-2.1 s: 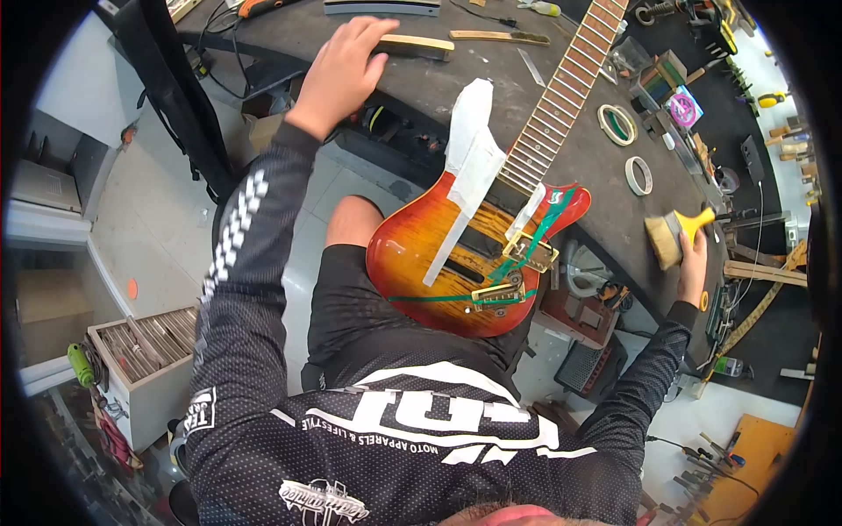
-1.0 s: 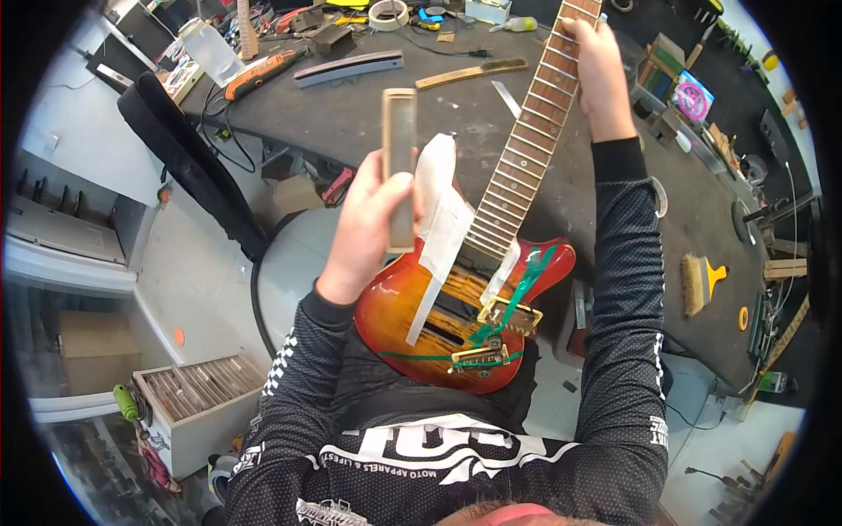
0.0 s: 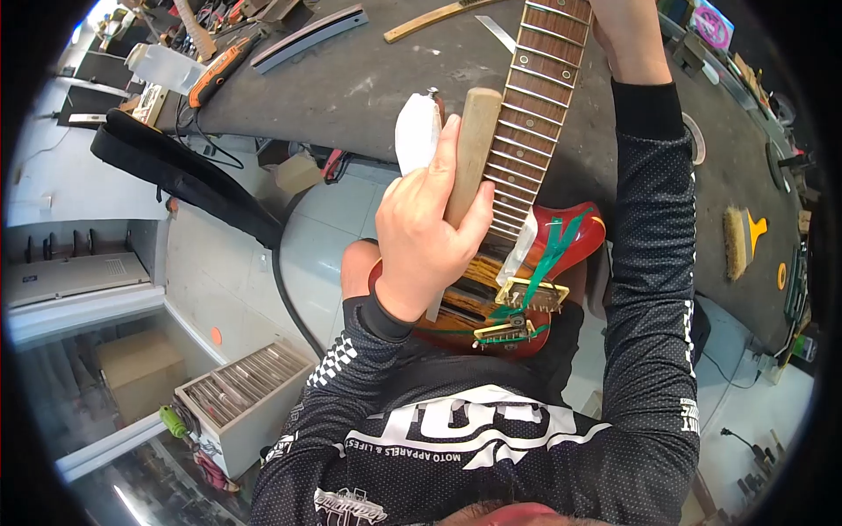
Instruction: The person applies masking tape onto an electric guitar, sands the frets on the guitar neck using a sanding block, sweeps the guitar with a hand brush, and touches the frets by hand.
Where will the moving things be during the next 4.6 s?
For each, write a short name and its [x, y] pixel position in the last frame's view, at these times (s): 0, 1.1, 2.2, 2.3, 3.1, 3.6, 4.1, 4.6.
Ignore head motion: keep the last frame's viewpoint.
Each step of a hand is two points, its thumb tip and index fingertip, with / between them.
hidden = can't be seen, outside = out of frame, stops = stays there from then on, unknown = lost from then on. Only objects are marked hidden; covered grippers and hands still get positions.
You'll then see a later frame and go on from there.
wooden sanding block: [472, 158] [462, 194] [493, 66] [476, 140] [476, 129] [460, 193] [464, 189] [478, 126]
left hand: [485, 191]/[452, 117] [476, 208]/[444, 139] [511, 95]/[488, 56] [489, 171]/[457, 100] [489, 169]/[457, 99] [478, 203]/[448, 139] [479, 206]/[449, 141] [488, 168]/[461, 99]

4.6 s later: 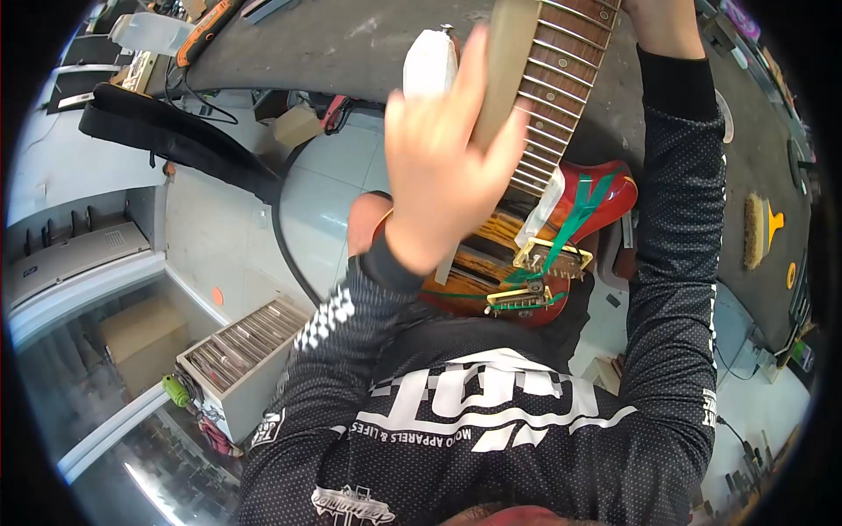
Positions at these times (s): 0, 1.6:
wooden sanding block: [505, 68] [407, 132]
left hand: [516, 115]/[488, 35] [416, 108]/[399, 61]

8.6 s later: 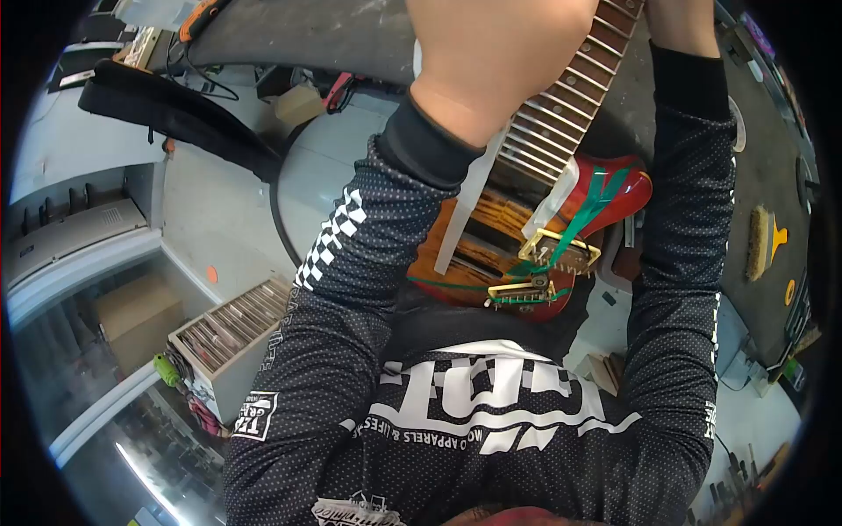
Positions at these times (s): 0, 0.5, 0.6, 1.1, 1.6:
sunburst electric guitar: hidden hidden [535, 174] [583, 192] [589, 214]
left hand: outside outside outside [265, 86]/[290, 55] [267, 122]/[302, 83]

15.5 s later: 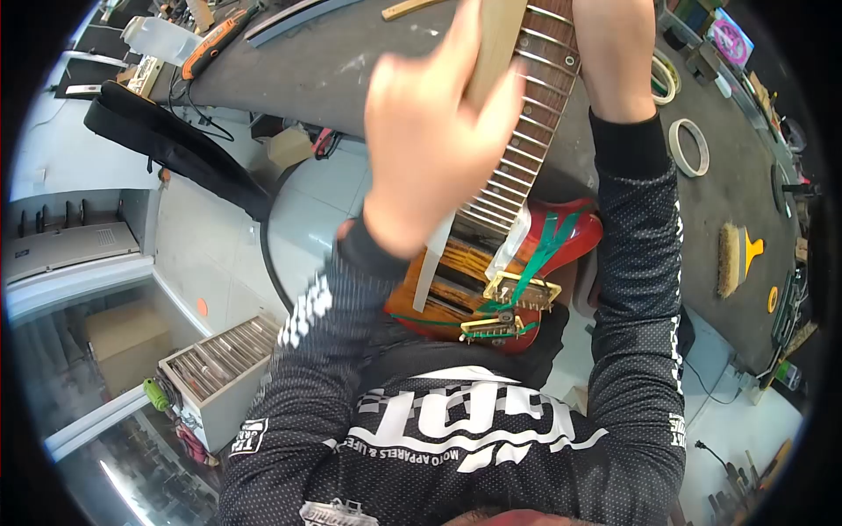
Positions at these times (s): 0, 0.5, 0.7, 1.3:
wooden sanding block: [497, 39] [505, 1] [453, 177] [462, 143]
left hand: [513, 86]/[485, 9] [531, 20]/outside [469, 187]/[441, 112] [481, 164]/[453, 92]

